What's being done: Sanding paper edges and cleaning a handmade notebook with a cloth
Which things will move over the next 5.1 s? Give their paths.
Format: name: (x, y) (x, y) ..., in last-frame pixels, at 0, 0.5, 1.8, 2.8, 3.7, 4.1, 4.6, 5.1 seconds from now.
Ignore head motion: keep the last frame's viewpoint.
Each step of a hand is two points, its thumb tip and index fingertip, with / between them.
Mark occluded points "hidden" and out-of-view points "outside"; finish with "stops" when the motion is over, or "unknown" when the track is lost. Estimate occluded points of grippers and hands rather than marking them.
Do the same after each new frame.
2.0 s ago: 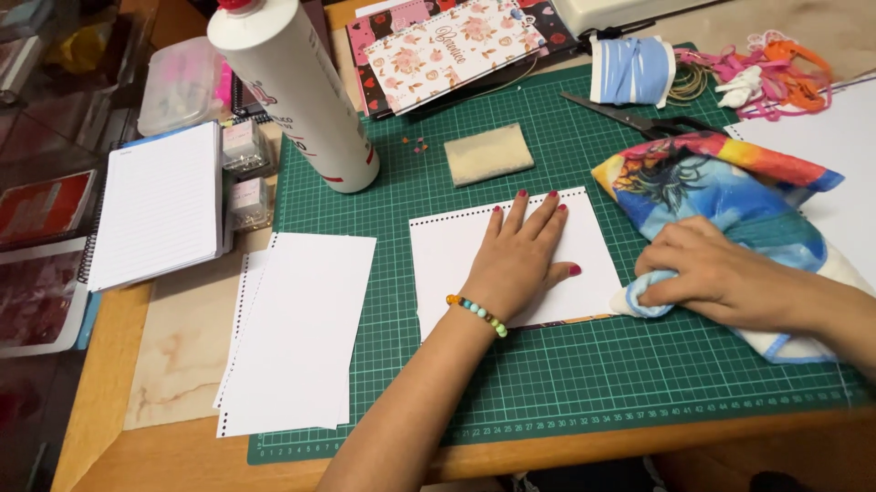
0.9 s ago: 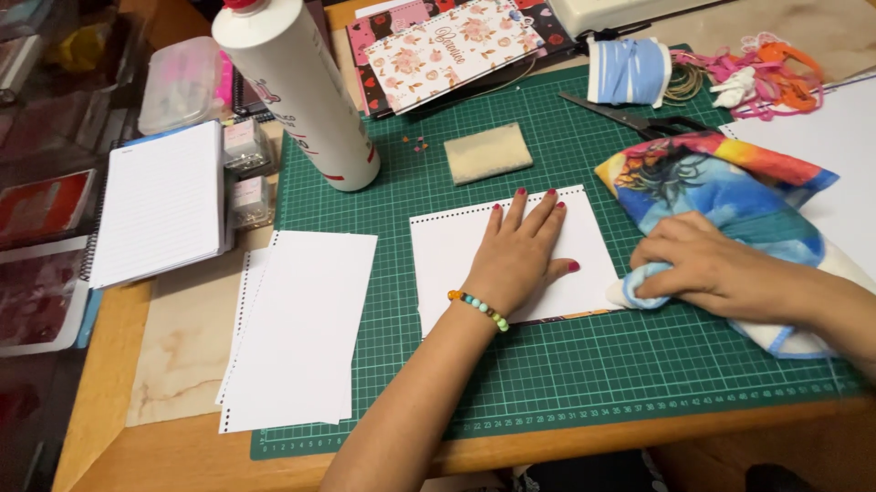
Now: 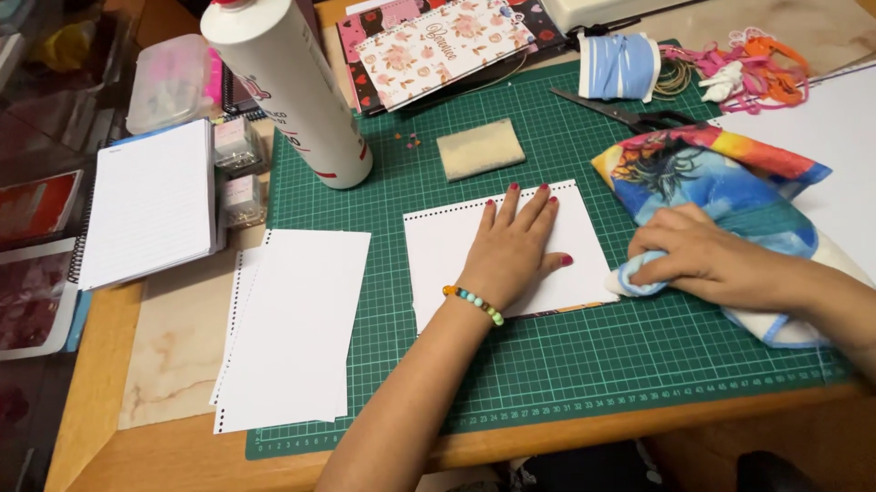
colorful printed cloth: (723, 208) (713, 205) (787, 234) (816, 228) (756, 229) (732, 223) stops
left hand: (571, 258)/(553, 198) (571, 258)/(553, 198) (748, 222)/(752, 198) (752, 225)/(766, 205) (581, 248)/(573, 240) (538, 262)/(557, 231) stops
right hand: (651, 278)/(634, 292) (641, 279)/(626, 291) outside/(849, 204) outside (708, 250)/(686, 224) (621, 305)/(591, 293) (648, 321)/(624, 304) (662, 312)/(642, 305)

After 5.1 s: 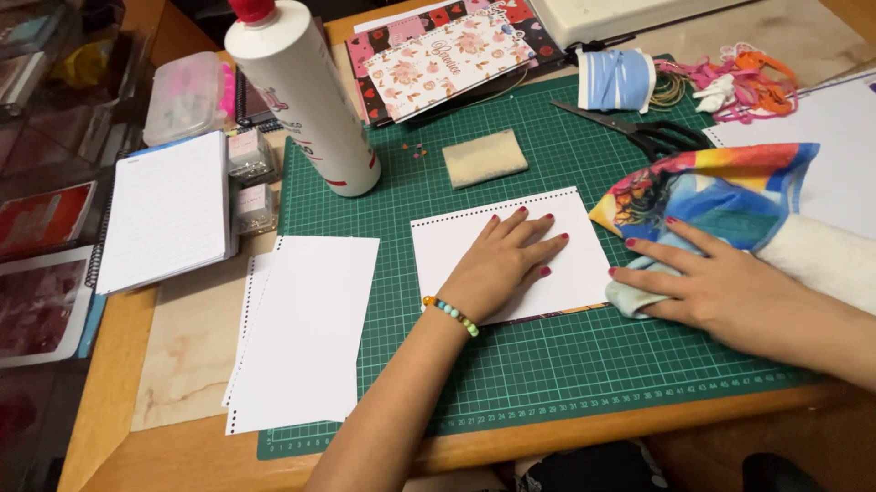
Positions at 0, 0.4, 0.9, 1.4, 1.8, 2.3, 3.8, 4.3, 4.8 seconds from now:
colorful printed cloth: (730, 228) (732, 228) (723, 229) (727, 220) (729, 238) (727, 255) (722, 252) (750, 236) (740, 208)
left hand: (546, 268)/(564, 237) (547, 265)/(566, 237) (537, 252)/(565, 238) (578, 254)/(610, 228) (650, 248)/(665, 229) (663, 220)/(669, 222) (654, 271)/(683, 261) (697, 312)/(743, 294) (693, 339)/(643, 268)
right hand: (669, 316)/(650, 310) (700, 263)/(648, 260) (698, 257)/(655, 238) (675, 257)/(639, 261) (707, 246)/(651, 230) (731, 239)/(709, 253) (765, 201)/(768, 272) unknown

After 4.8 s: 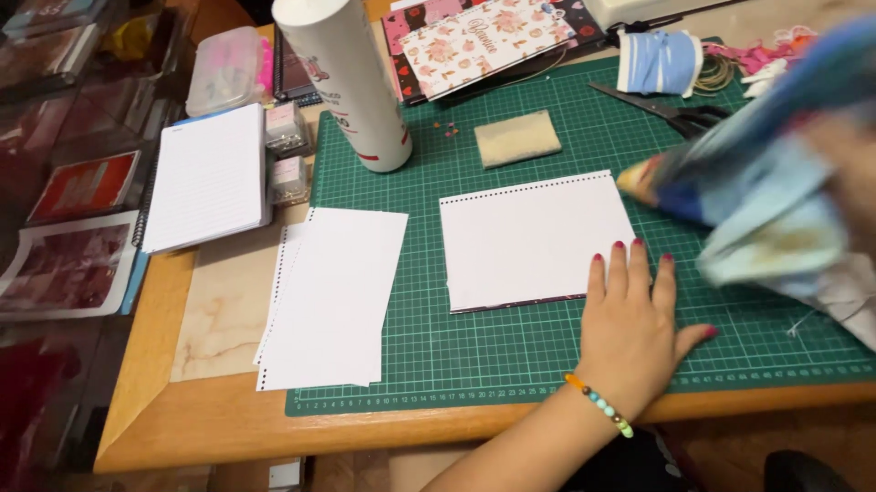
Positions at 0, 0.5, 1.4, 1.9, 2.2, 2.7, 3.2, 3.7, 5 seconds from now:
colorful printed cloth: (773, 198) (699, 231) (653, 224) (646, 227) (629, 224) (618, 221) (620, 225) (612, 225) (585, 230)
left hand: (713, 330)/(666, 256) (720, 333)/(678, 259) (715, 342)/(684, 264) (718, 339)/(684, 258) (715, 338)/(677, 267) (714, 336)/(663, 261) (711, 337)/(668, 261) (711, 335)/(665, 269) (645, 327)/(625, 275)
right hand: (760, 159)/(755, 120) (623, 278)/(599, 288) (575, 264)/(552, 278) (564, 275)/(549, 285) (538, 281)/(532, 285) (512, 291)/(509, 292) (528, 281)/(520, 291) (515, 283)/(503, 293) (501, 283)/(494, 293)

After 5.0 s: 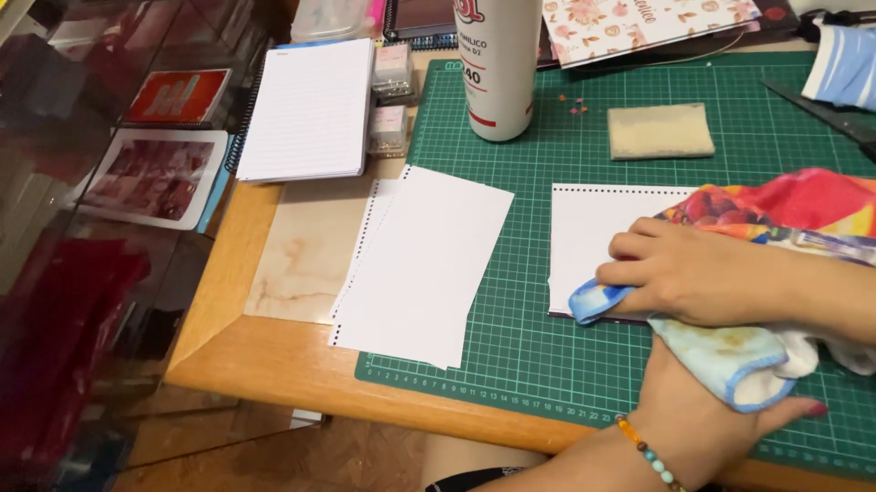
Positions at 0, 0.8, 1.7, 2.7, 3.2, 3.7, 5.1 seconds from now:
colorful printed cloth: (753, 267) (725, 268) (721, 268) (747, 278) (728, 271) (750, 259) (693, 231)
left hand: (813, 399)/(784, 327) (812, 402)/(784, 307) (810, 409)/(778, 316) (628, 276)/(625, 256) (620, 228)/(604, 244) (611, 220)/(614, 234) (672, 354)/(648, 308)
right hand: (626, 302)/(609, 309) (608, 297)/(600, 312) (588, 303)/(570, 312) (692, 251)/(647, 187) (649, 217)/(662, 149) (635, 248)/(632, 207) (566, 303)/(575, 299)

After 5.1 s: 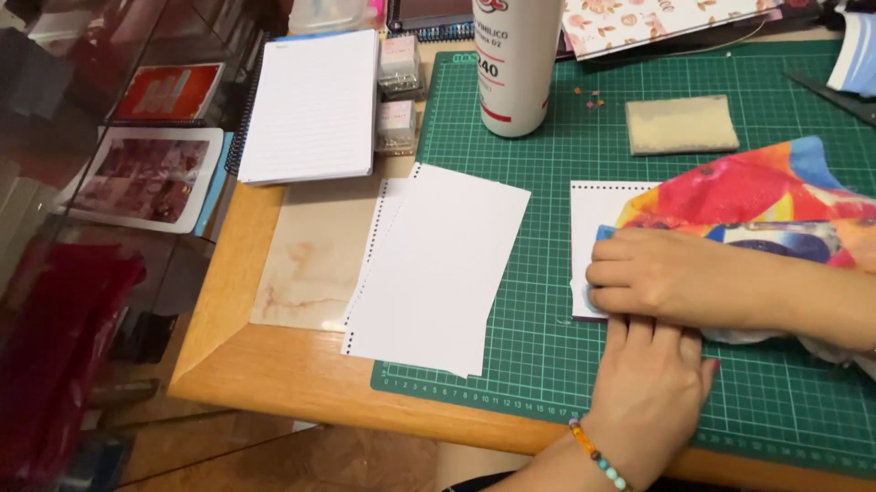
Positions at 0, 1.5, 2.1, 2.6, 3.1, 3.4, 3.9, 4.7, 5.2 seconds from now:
colorful printed cloth: (746, 235) (725, 234) (715, 234) (718, 238) (716, 240) (741, 248) (793, 248) (873, 268) (778, 255)
beige sanding sponge: (682, 124) (682, 124) (667, 129) (661, 131) (652, 134) (703, 143) stops
left hand: (717, 360)/(689, 312) (722, 376)/(685, 326) (722, 373)/(691, 316) (717, 370)/(691, 321) (717, 363)/(693, 313) (723, 373)/(681, 310) (710, 337)/(689, 315) (712, 308)/(706, 311) (691, 235)/(698, 225)
right hand: (606, 309)/(614, 304) (588, 289)/(593, 284) (584, 311)/(596, 308) (587, 322)/(578, 308) (599, 322)/(593, 326) (603, 287)/(593, 301) (632, 264)/(601, 272) (633, 262)/(621, 258) (791, 250)/(770, 211)

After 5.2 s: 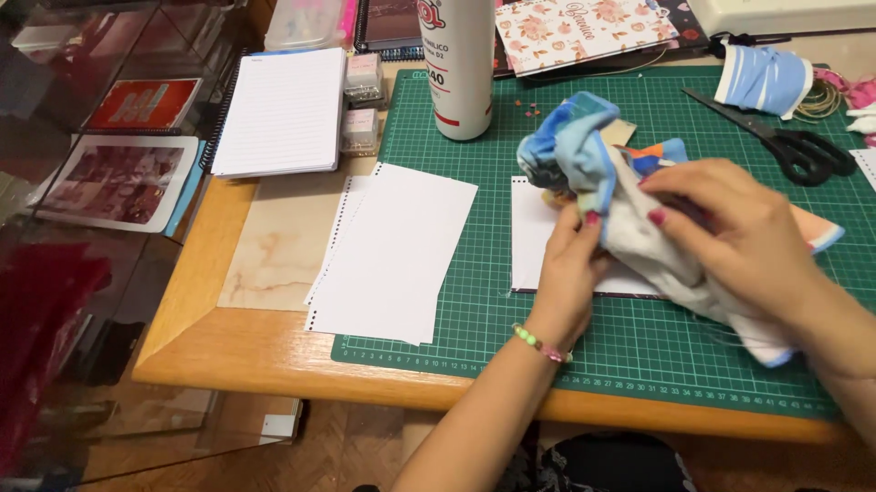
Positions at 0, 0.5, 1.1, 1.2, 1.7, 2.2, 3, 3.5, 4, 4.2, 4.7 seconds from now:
colorful printed cloth: (657, 225) (662, 224) (685, 239) (678, 238) (773, 189) (643, 199) (629, 208) (607, 215) (611, 213) (600, 214) (610, 205)
left hand: (597, 216)/(604, 208) (572, 196)/(592, 185) (654, 213)/(657, 204) (656, 213)/(665, 200) (657, 302)/(633, 259) (667, 332)/(628, 286) (673, 337)/(633, 301) (670, 337)/(645, 287) (673, 340)/(637, 317) (673, 341)/(642, 312) (673, 343)/(639, 292)
right hand: (659, 216)/(643, 187) (651, 224)/(653, 203) (643, 246)/(646, 206) (639, 244)/(626, 205) (733, 205)/(702, 115) (550, 275)/(557, 268) (518, 279)/(533, 275) (496, 290)/(508, 289) (509, 286)/(524, 288) (499, 283)/(514, 283) (514, 262)/(518, 266)

